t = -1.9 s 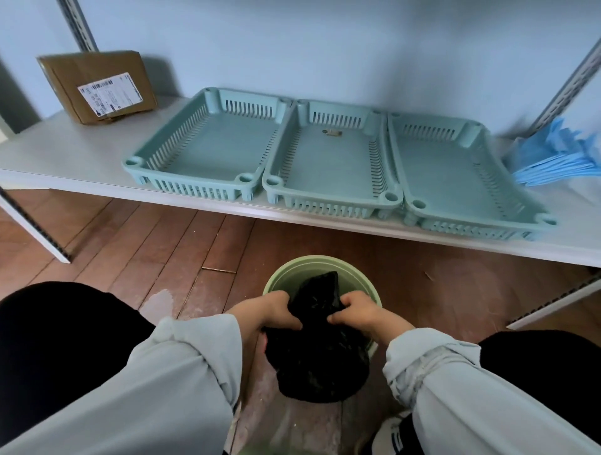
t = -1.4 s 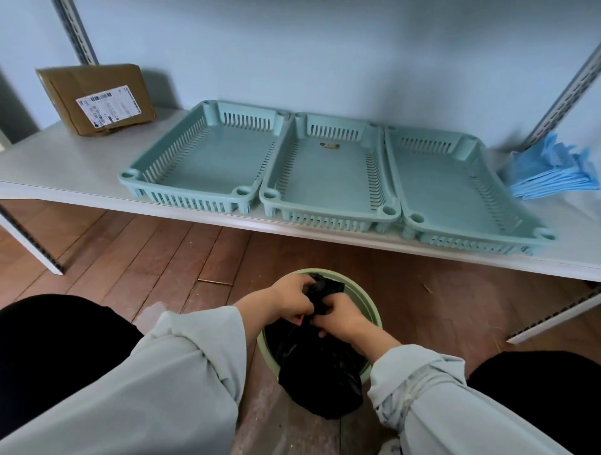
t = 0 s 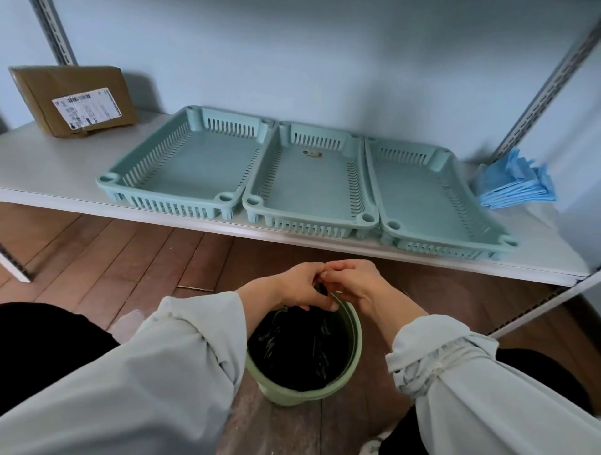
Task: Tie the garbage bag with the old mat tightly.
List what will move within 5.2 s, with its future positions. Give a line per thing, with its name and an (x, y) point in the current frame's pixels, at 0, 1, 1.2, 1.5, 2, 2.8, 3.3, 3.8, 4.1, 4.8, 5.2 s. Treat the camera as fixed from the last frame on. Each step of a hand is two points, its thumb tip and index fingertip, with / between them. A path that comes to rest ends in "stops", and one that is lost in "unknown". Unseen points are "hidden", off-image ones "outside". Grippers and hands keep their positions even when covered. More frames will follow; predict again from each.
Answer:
left hand: (336, 305)/(339, 285) (317, 261)/(315, 269) (329, 263)/(319, 272) (318, 220)/(311, 241) (306, 276)/(306, 278) (318, 305)/(320, 311) (305, 288)/(317, 270) (310, 262)/(311, 278) (305, 263)/(306, 279) (296, 230)/(298, 249) (334, 235)/(330, 249)
right hand: (320, 278)/(321, 267) (315, 323)/(311, 322) (295, 320)/(295, 299) (281, 280)/(287, 276) (297, 261)/(294, 264) (295, 226)/(290, 239) (305, 275)/(297, 271) (313, 298)/(299, 284) (288, 299)/(286, 296) (301, 264)/(291, 266) (296, 259)/(284, 282)

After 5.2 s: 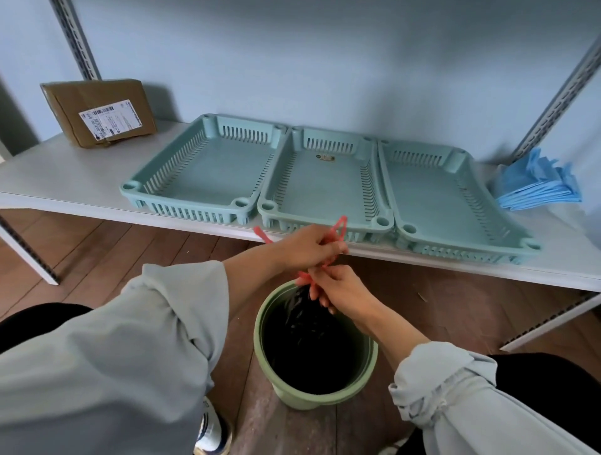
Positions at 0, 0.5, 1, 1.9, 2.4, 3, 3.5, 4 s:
left hand: (348, 241)/(344, 254) (310, 292)/(333, 287) (329, 288)/(338, 283) (292, 262)/(290, 263) (332, 263)/(329, 281) (303, 273)/(311, 283) (334, 283)/(335, 288) (314, 260)/(321, 265)
right hand: (311, 265)/(298, 287) (321, 278)/(317, 288) (328, 281)/(339, 281) (327, 281)/(339, 282) (321, 276)/(331, 278) (347, 297)/(349, 303) (327, 265)/(326, 265) (321, 296)/(310, 296)

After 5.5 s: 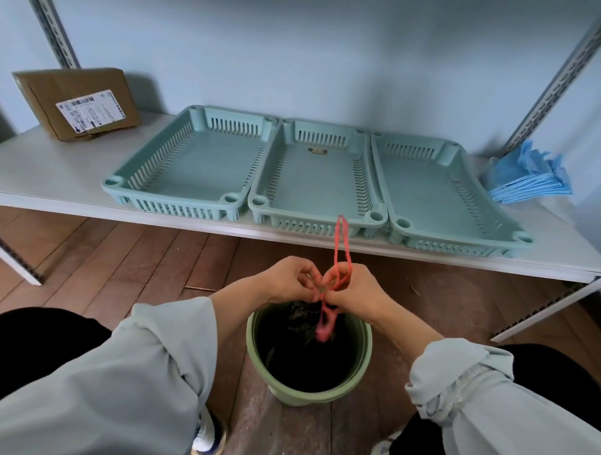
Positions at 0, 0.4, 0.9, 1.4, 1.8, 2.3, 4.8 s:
black garbage bag with red drawstring: (306, 345) (306, 342) (305, 346) (306, 344) (305, 342) (301, 343) (323, 290)
light green trash bin: (309, 342) (309, 342) (309, 342) (309, 342) (309, 342) (309, 342) (325, 287)
left hand: (315, 299)/(321, 287) (316, 283)/(322, 281) (314, 295)/(320, 294) (312, 277)/(313, 273) (306, 286)/(310, 282) (287, 292)/(294, 290) (313, 244)/(303, 248)
right hand: (325, 298)/(322, 287) (321, 282)/(318, 279) (317, 297)/(324, 291) (323, 299)/(323, 298) (320, 286)/(323, 286) (341, 278)/(344, 265) (374, 253)/(373, 260)

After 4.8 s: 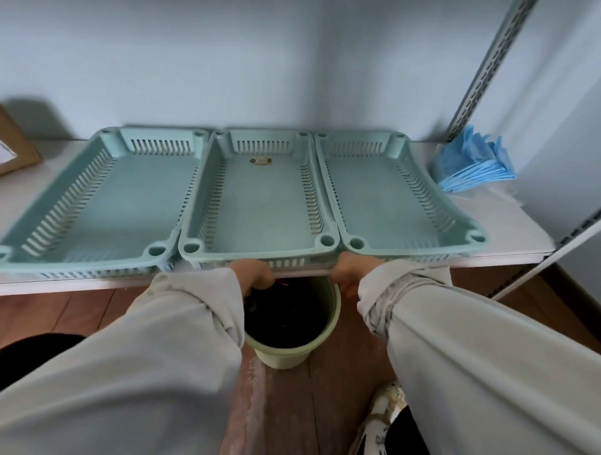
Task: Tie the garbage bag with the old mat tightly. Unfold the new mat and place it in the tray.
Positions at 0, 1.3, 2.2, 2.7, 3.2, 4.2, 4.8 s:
blue and white absorbent mat: (470, 156) (470, 144) (468, 122) (403, 104) (308, 149) (290, 168) (281, 153)
left hand: (264, 282)/(255, 285) (389, 217)/(389, 193) (388, 208)/(386, 189) (360, 163)/(357, 146) (323, 150)/(313, 165) (278, 177)/(283, 183) (282, 152)/(292, 154)
right hand: (331, 279)/(332, 286) (459, 159)/(471, 147) (487, 136)/(487, 133) (426, 114)/(427, 113) (325, 175)/(326, 173) (313, 188)/(312, 172) (305, 179)/(299, 188)

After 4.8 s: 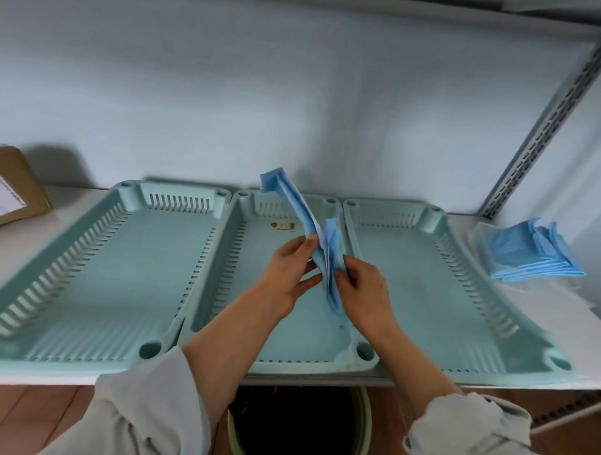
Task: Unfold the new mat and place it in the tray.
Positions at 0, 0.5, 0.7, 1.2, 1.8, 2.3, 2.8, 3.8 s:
blue and white absorbent mat: (317, 242) (319, 251) (311, 258) (332, 247) (351, 269) (324, 260) (319, 316) (297, 281)
left hand: (317, 238)/(327, 240) (303, 255)/(307, 238) (303, 254)/(306, 235) (329, 257)/(338, 237) (326, 280)/(332, 245) (290, 268)/(300, 275) (298, 263)/(305, 275) (316, 304)/(290, 281)
right hand: (341, 270)/(332, 280) (354, 268)/(380, 225) (348, 285)/(343, 236) (316, 274)/(315, 258) (323, 283)/(313, 238) (315, 296)/(300, 256) (343, 272)/(340, 289) (325, 307)/(300, 287)

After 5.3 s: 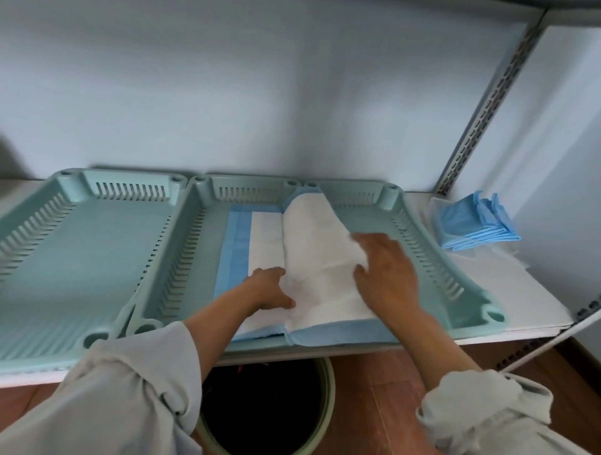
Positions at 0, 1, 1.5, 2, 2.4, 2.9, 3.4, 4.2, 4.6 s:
blue and white absorbent mat: (300, 272) (283, 276) (227, 264) (234, 264) (242, 267) (247, 268) (250, 274) (273, 298) (278, 303)
left hand: (295, 302)/(282, 268) (241, 264)/(239, 265) (136, 249)/(115, 187) (215, 278)/(210, 268) (234, 304)/(231, 277) (226, 300)/(239, 285) (222, 306)/(227, 297) (265, 309)/(261, 285) (278, 287)/(275, 263)
right hand: (362, 264)/(353, 230) (259, 280)/(264, 256) (219, 296)/(221, 273) (259, 272)/(254, 265) (262, 270)/(258, 260) (290, 258)/(286, 258) (317, 233)/(315, 229) (362, 300)/(362, 304) (342, 258)/(357, 247)

